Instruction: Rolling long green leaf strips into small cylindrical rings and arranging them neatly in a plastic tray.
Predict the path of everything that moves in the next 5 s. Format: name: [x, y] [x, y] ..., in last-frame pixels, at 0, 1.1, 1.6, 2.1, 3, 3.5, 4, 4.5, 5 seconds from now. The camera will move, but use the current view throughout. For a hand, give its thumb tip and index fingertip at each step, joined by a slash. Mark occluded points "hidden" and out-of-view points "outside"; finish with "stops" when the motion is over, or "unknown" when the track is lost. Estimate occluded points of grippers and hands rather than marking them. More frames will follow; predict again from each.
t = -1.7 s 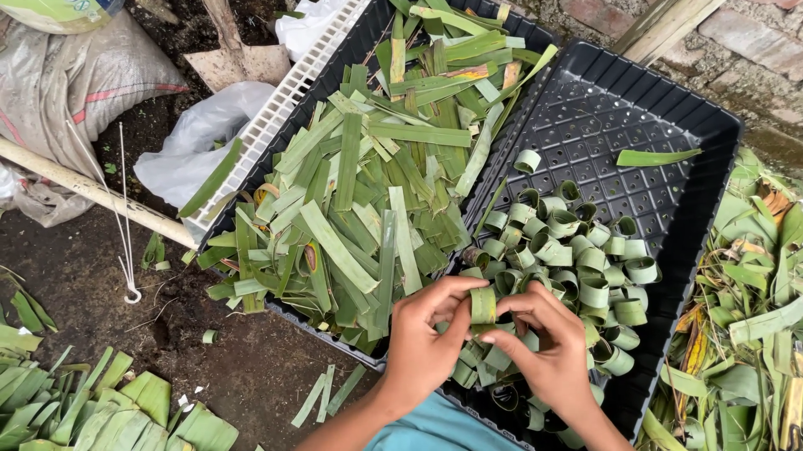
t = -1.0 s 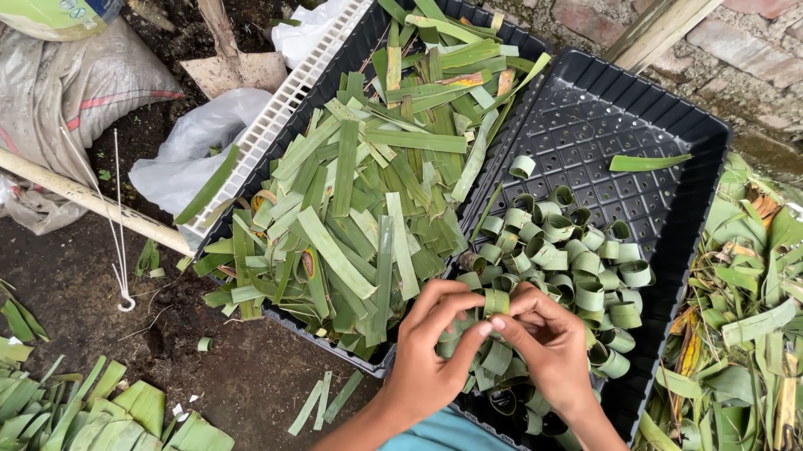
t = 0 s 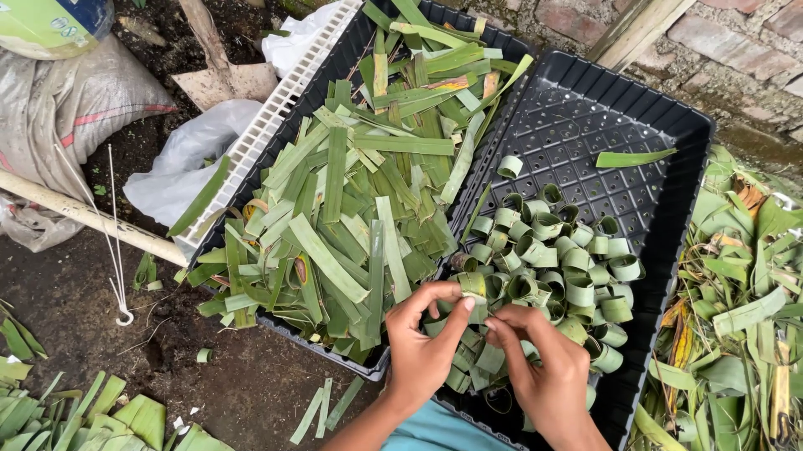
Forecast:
rolled green leaf ring: [472, 287] [475, 299] [479, 317] [477, 327] [479, 333] [474, 335] [473, 324] stops
left hand: [469, 302]/[468, 296] [470, 317]/[469, 315] [469, 324]/[477, 317] [468, 331]/[472, 328] [469, 336]/[476, 332] [466, 335]/[472, 333] [465, 330]/[473, 323] [473, 339]/[471, 324] [476, 340]/[476, 326]
right hand: [492, 328]/[496, 321] [486, 321]/[486, 319] [494, 335]/[490, 347] [491, 342]/[487, 350] [490, 346]/[486, 354] [486, 345]/[480, 357] [484, 337]/[479, 344] [487, 340]/[480, 348] [488, 338]/[480, 336]

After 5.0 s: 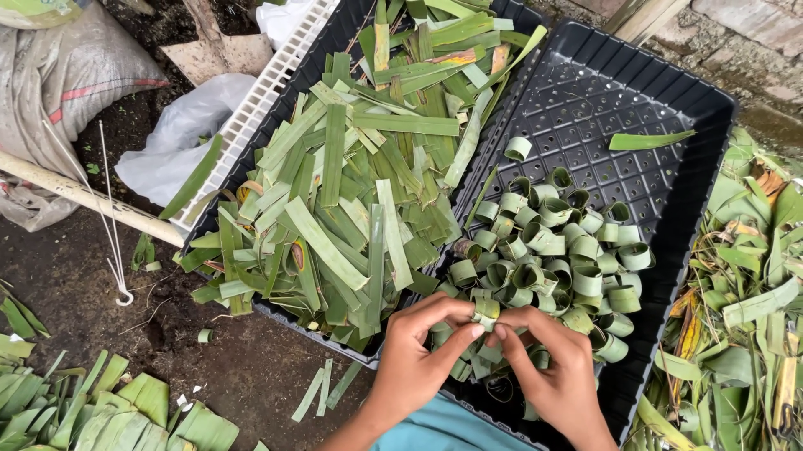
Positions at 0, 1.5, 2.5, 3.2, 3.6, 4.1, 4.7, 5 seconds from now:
rolled green leaf ring: [486, 313] [487, 313] [492, 323] [541, 322] hidden hidden hidden hidden
left hand: [483, 332]/[483, 317] [484, 330]/[488, 318] [483, 338]/[487, 332] [471, 322]/[475, 325] [426, 286]/[453, 258] [351, 97]/[363, 77] [333, 92]/[343, 77] [334, 61]/[342, 46]
right hand: [496, 330]/[487, 328] [506, 330]/[501, 329] [500, 339]/[499, 337] [554, 346]/[548, 337] [534, 329]/[525, 311] [412, 101]/[409, 99] [360, 53]/[353, 54] [360, 17]/[363, 27]

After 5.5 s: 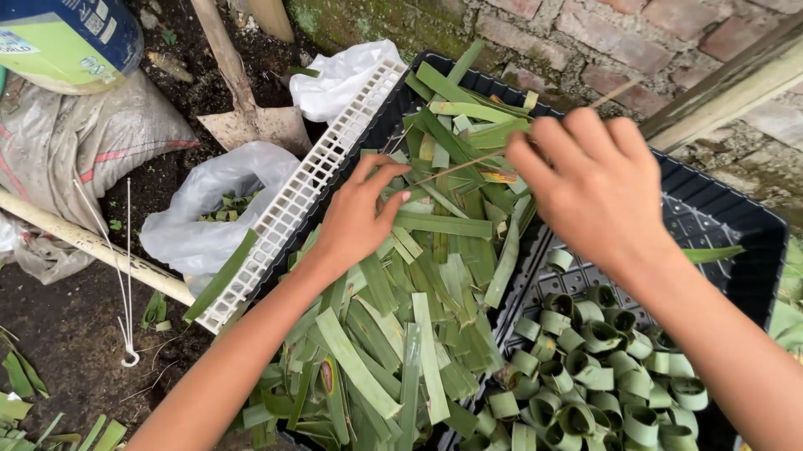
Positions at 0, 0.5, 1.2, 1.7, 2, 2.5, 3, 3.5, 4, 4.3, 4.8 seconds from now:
thin wooden stick: [517, 149] [627, 256] [657, 379] outside [677, 441] [689, 434] [679, 430] [671, 419] stops
left hand: [406, 193]/[411, 170] [466, 263]/[477, 236] [513, 416]/[530, 416] [491, 421]/[505, 414] [419, 357]/[400, 333] [420, 354]/[418, 351] [461, 376]/[423, 340] [435, 381]/[461, 344] [419, 378]/[438, 356] [419, 384]/[454, 370] [495, 425]/[511, 431]
right hand: [552, 131]/[526, 147] outside outside [582, 439]/[577, 443] [565, 425]/[560, 423] [564, 424]/[566, 402] [549, 422]/[550, 401] [529, 428]/[528, 410] [516, 434]/[514, 419] [509, 433]/[507, 421] [525, 449]/[516, 426]

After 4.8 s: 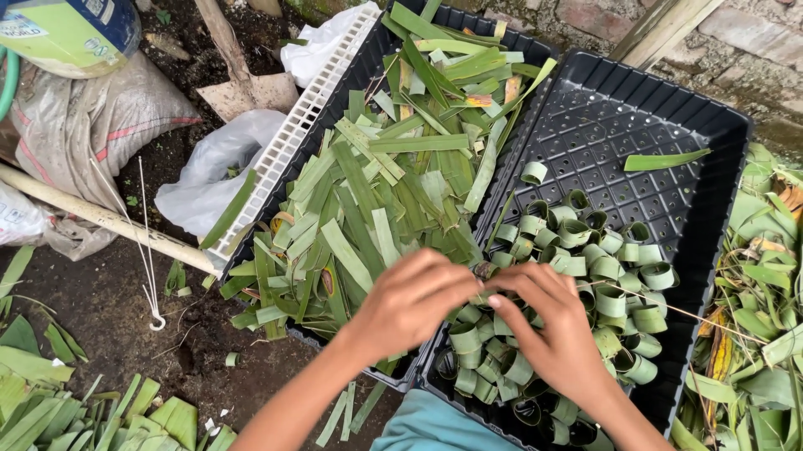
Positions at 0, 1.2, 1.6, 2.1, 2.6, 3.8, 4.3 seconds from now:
thin wooden stick: [634, 294] [634, 294] [634, 294] [634, 294] [634, 294] [662, 330] [657, 348]
green leaf strip: hidden [543, 386] [538, 349] [521, 338] [530, 330] [494, 299] [509, 309]
left hand: [466, 287]/[478, 287] [551, 375]/[544, 381] [527, 350]/[534, 341] [515, 334]/[524, 322] [520, 335]/[529, 321] [494, 310]/[493, 303] [509, 317]/[505, 313]
right hand: [491, 302]/[485, 288] [555, 341]/[568, 355] [540, 354]/[545, 328] [535, 369]/[525, 336] [531, 351]/[533, 343] [598, 321]/[566, 312] [548, 331]/[532, 323]

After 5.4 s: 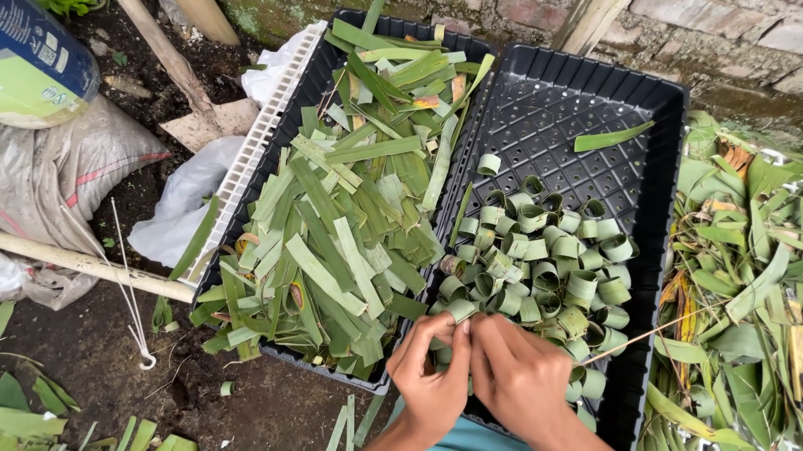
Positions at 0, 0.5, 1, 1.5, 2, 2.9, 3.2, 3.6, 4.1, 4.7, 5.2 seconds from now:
thin wooden stick: [602, 353] [606, 350] [601, 363] [599, 358] [605, 330] [664, 324] [633, 317] [626, 299] stops
green leaf strip: [460, 311] [470, 317] [475, 340] [479, 330] [485, 340] [456, 296] [467, 309] hidden hidden hidden hidden
left hand: [461, 323]/[460, 321] [461, 332]/[469, 315] [467, 335]/[476, 336] [479, 344]/[486, 339] [480, 352]/[481, 352] [459, 312]/[462, 304] [466, 314]/[467, 302] [394, 289]/[407, 252] [339, 269]/[351, 254] [353, 249]/[361, 232] [354, 249]/[358, 233]
right hand: [474, 328]/[476, 340] [488, 335]/[483, 336] [498, 354]/[492, 360] [499, 340]/[494, 349] [499, 352]/[500, 361] [562, 311]/[572, 324] [520, 331]/[531, 323] [451, 280]/[455, 274] [394, 231]/[390, 210] [388, 224]/[391, 223] [383, 222]/[388, 216]

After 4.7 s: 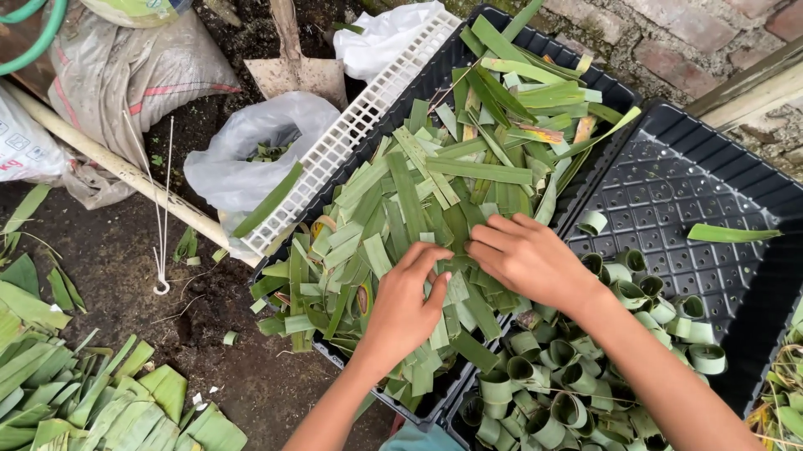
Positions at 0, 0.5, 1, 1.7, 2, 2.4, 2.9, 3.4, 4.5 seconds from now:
dark green leaf strip: hidden hidden [459, 240] [578, 420] [584, 385] [597, 433] [613, 420] [595, 401] [626, 411]
left hand: [441, 275]/[453, 259] [441, 275]/[448, 258] [438, 273]/[448, 257] [565, 411]/[564, 411] [576, 387]/[565, 396] [599, 413]/[605, 419] [605, 419]/[609, 408] [580, 386]/[596, 371] [638, 450]/[634, 426]
right hand: [476, 255]/[479, 255] [472, 251]/[479, 247] [470, 252]/[479, 254] [645, 341]/[612, 330] [627, 368]/[621, 348] [624, 401]/[638, 421] [623, 429]/[625, 382] [595, 427]/[608, 406] [626, 416]/[624, 431]

